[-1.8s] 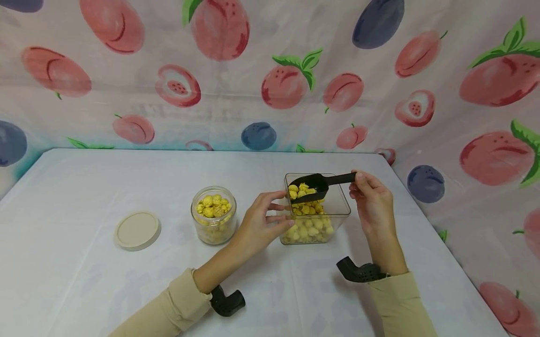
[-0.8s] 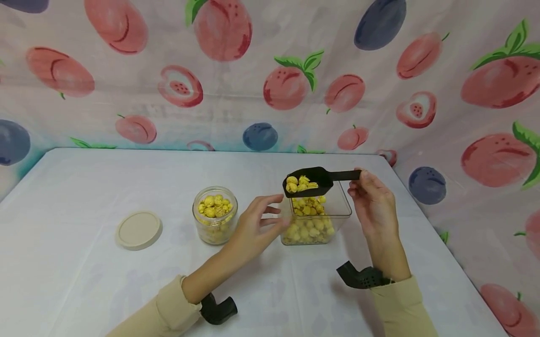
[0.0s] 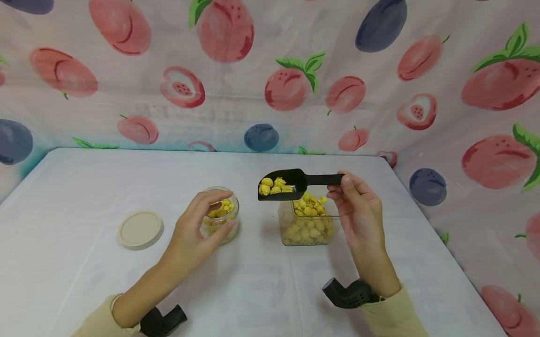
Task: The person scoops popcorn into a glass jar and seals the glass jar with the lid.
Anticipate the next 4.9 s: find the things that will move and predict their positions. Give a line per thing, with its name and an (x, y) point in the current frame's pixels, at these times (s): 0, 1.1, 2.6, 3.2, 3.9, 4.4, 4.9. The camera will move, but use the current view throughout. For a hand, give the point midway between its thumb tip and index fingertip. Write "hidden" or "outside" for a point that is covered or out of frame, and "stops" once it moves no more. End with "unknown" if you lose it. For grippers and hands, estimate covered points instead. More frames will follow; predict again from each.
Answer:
black plastic scoop: (294, 183) (260, 191) (278, 185) (313, 177) (334, 189) (330, 194) (319, 201)
left hand: (235, 209) (205, 212) stops
right hand: (343, 173) (307, 189) (322, 183) (361, 169) (369, 166) (360, 169) (345, 180)

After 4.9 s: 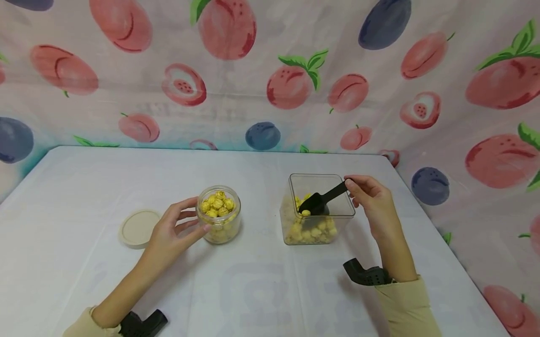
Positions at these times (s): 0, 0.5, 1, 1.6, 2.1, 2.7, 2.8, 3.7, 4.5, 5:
left hand: (207, 213) (206, 213) (206, 213) (207, 213) (207, 213) (207, 213) (207, 213) (207, 213) (172, 202) (157, 221)
right hand: (348, 180) (347, 181) (352, 172) (300, 191) (247, 211) (232, 207) (230, 208) stops

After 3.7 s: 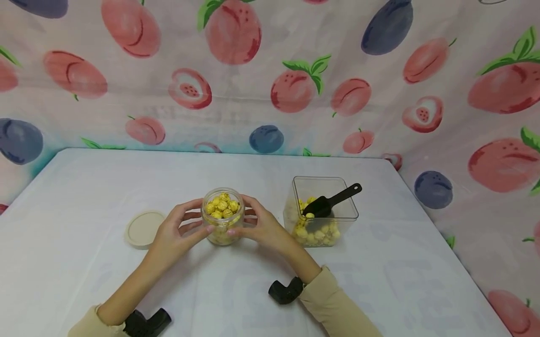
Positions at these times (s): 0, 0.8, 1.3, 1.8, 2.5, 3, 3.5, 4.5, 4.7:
round beige jar lid: (146, 229) (146, 229) (146, 229) (150, 228) (154, 224) (164, 212) (181, 197) (222, 201) (223, 201)
left hand: (211, 213) (177, 202) (163, 221) (155, 229) (157, 223) (167, 212) (186, 195) (223, 202) (225, 201)

